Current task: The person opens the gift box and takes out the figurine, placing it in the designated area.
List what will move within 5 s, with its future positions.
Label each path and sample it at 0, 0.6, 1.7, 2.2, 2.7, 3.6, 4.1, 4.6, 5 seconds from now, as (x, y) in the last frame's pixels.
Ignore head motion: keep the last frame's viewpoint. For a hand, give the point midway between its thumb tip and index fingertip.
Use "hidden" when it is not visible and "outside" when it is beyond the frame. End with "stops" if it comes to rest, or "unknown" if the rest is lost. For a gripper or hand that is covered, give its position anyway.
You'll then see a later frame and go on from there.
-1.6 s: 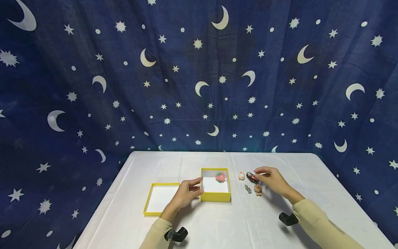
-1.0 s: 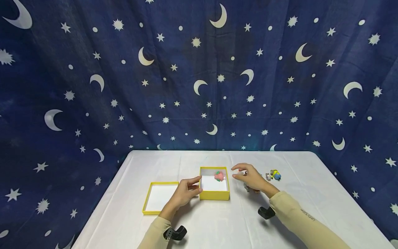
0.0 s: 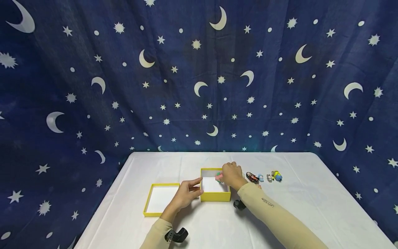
pink and green figurine: (220, 178) (214, 172) (222, 165) (223, 164) (225, 163) (237, 164) (240, 167) (245, 169) (251, 171)
right hand: (222, 180) (216, 174) (219, 164) (221, 164) (224, 164) (235, 163) (240, 168) (245, 168) (251, 172)

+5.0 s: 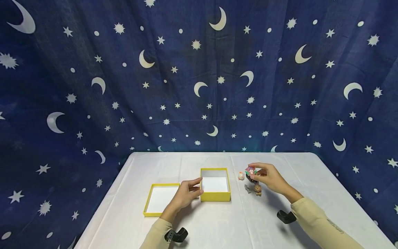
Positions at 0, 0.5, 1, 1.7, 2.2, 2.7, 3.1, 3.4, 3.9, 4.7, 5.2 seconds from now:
pink and green figurine: (251, 172) (257, 174) (263, 178) (266, 184) (268, 189) stops
right hand: (251, 172) (258, 174) (264, 176) (268, 185) (268, 189) (268, 190) (268, 191) (268, 191) (268, 190) (265, 177) (258, 175)

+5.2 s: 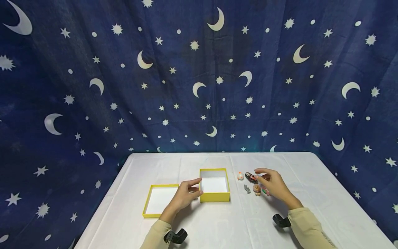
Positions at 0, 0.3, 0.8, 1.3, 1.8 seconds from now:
right hand: (257, 175) (252, 174) (242, 169) (233, 167) (230, 168)

